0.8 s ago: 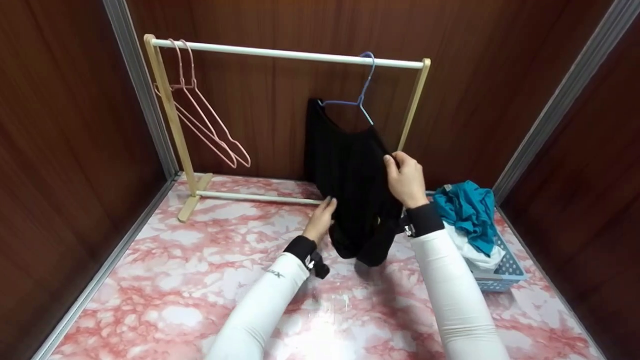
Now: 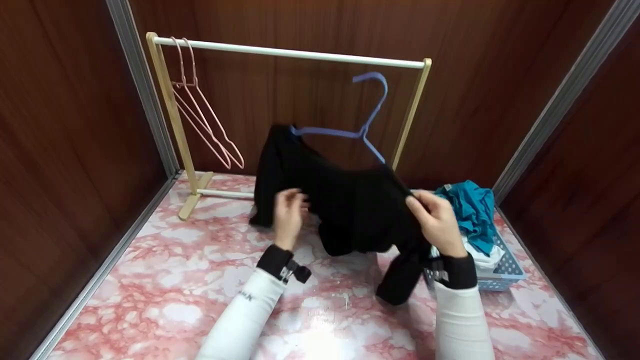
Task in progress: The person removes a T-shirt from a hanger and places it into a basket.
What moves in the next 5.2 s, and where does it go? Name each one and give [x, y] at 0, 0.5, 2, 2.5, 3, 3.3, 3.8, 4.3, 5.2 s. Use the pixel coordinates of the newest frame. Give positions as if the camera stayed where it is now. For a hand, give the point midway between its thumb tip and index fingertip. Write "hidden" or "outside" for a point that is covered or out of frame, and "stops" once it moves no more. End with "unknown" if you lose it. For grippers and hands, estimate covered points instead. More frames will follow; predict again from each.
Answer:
black T-shirt with red print: [345, 207] [348, 242] [336, 246] [334, 246] [327, 248] [329, 250] [329, 250] [329, 250] [354, 235]
blue clothes hanger: [360, 140] [332, 203] [346, 226] [369, 200] [428, 203] [410, 214] [391, 218] [316, 181] [275, 173]
left hand: [304, 187] [271, 210] [263, 218] [273, 225] [287, 230] [305, 221] [338, 242] [292, 216] [266, 213]
right hand: [412, 199] [396, 224] [364, 223] [390, 206] [436, 212] [421, 217] [378, 213] [372, 212] [406, 214]

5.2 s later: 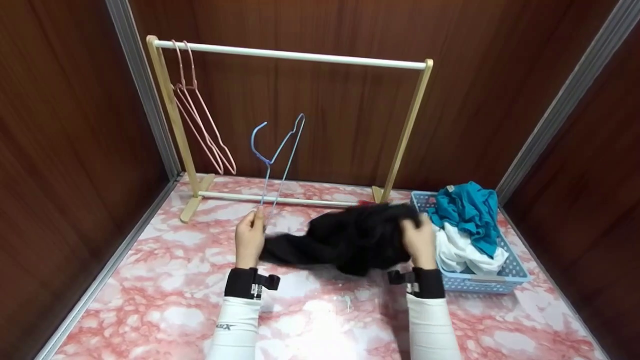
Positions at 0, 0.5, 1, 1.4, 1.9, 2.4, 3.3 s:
black T-shirt with red print: [355, 238] [362, 250] [363, 253] [362, 244] [421, 190] [477, 195] hidden
blue clothes hanger: [276, 175] [282, 177] [275, 179] [270, 183] [261, 145] [231, 119] hidden
left hand: [267, 215] [271, 216] [280, 213] [286, 209] [281, 176] [258, 145] unknown
right hand: [408, 216] [375, 219] [361, 246] [379, 229] [441, 184] [497, 196] unknown

